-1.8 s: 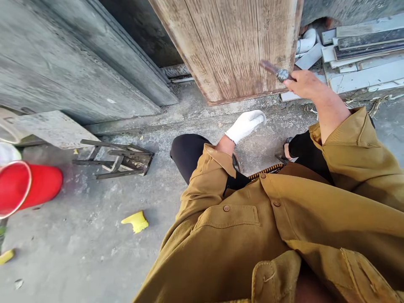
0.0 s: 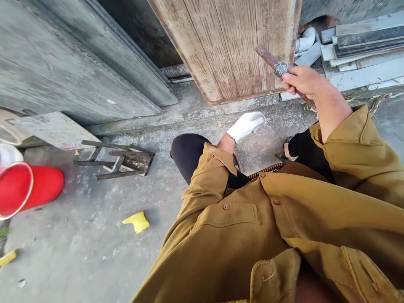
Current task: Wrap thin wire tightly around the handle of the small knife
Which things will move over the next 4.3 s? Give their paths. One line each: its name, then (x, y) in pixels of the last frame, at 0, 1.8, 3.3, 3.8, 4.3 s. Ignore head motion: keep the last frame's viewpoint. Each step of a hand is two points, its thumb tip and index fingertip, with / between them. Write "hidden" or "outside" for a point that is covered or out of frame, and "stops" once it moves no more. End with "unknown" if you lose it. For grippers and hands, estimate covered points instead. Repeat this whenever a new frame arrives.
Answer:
small knife with wire-wrapped handle: (280, 69) hidden (269, 134) (276, 67) (268, 136)
thin curved brownish strand: (263, 120) (235, 155) hidden (239, 156) (239, 153)
left hand: (264, 119)/(264, 125) (252, 114)/(252, 120) unknown

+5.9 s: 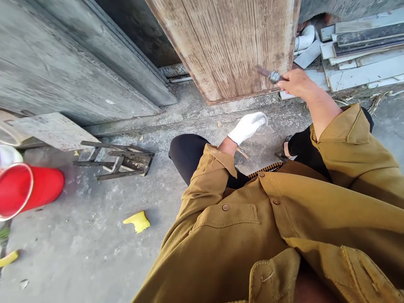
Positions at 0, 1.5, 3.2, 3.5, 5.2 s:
small knife with wire-wrapped handle: (275, 77) (267, 100) (266, 130) (264, 96) (267, 140)
thin curved brownish strand: (242, 151) hidden (236, 145) (239, 149) (244, 148)
right hand: (277, 84)/(280, 89) (270, 107)/(276, 109) (272, 133)/(278, 132) (263, 104)/(268, 108) (271, 148)/(278, 143)

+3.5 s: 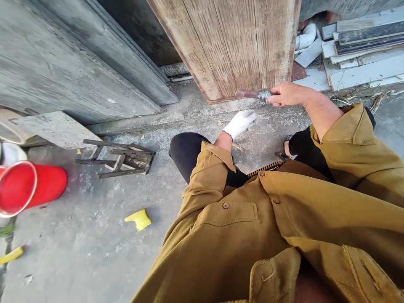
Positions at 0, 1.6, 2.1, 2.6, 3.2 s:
small knife with wire-wrapped handle: (264, 95) (267, 139) (276, 97) (268, 112) (268, 134)
thin curved brownish strand: (239, 148) (244, 147) (243, 153) (245, 153) (246, 152)
left hand: (259, 116)/(255, 121) (263, 133)/(260, 134) (267, 130)/(262, 136) (261, 119)/(257, 125) (261, 117)/(253, 125)
right hand: (263, 103)/(268, 107) (270, 147)/(278, 142) (273, 106)/(281, 106) (262, 119)/(270, 124) (270, 134)/(280, 136)

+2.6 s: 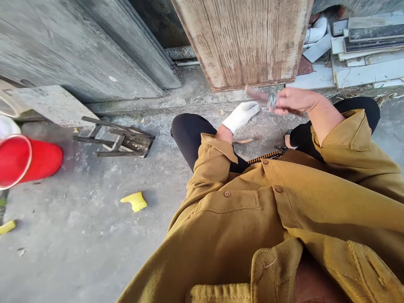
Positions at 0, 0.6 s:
small knife with wire-wrapped handle: (271, 100) (270, 124)
right hand: (266, 107)/(272, 112) (272, 125)/(281, 127)

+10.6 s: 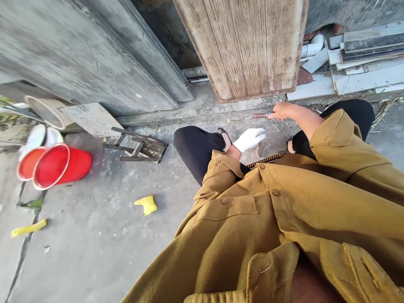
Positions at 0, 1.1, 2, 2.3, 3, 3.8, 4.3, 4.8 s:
small knife with wire-wrapped handle: (270, 116) (269, 137) (272, 130) (262, 132) (271, 136) (268, 118) (261, 119) (274, 123)
thin curved brownish strand: (258, 149) (249, 146) (259, 144) (258, 145) (253, 148) (266, 143) (258, 135) (263, 136)
left hand: (265, 132)/(263, 134) (262, 123)/(258, 130) (264, 128)/(260, 133) (265, 128)/(261, 134) (259, 126)/(258, 133) (267, 131)/(262, 137) (262, 127)/(259, 132) (267, 132)/(263, 137)
right hand: (265, 120)/(277, 121) (269, 144)/(280, 138) (269, 137)/(282, 132) (261, 135)/(272, 133) (268, 137)/(279, 133) (269, 124)/(277, 123) (257, 123)/(267, 126) (273, 127)/(282, 126)

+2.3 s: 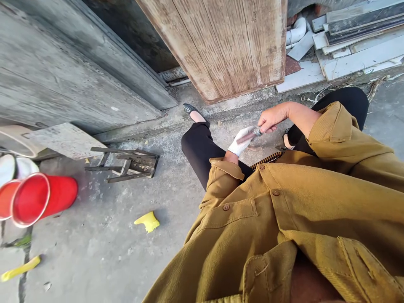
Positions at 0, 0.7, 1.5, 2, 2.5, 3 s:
small knife with wire-wrapped handle: (257, 131) (266, 134) (261, 115) (254, 119) (267, 119) (252, 113)
thin curved brownish strand: (254, 145) (249, 149) (262, 143) (252, 134) (258, 135) (253, 153)
right hand: (257, 136)/(267, 131) (264, 135)/(274, 130) (262, 121)/(271, 119) (251, 123)/(261, 124) (266, 123)/(275, 121) (252, 116)/(260, 121)

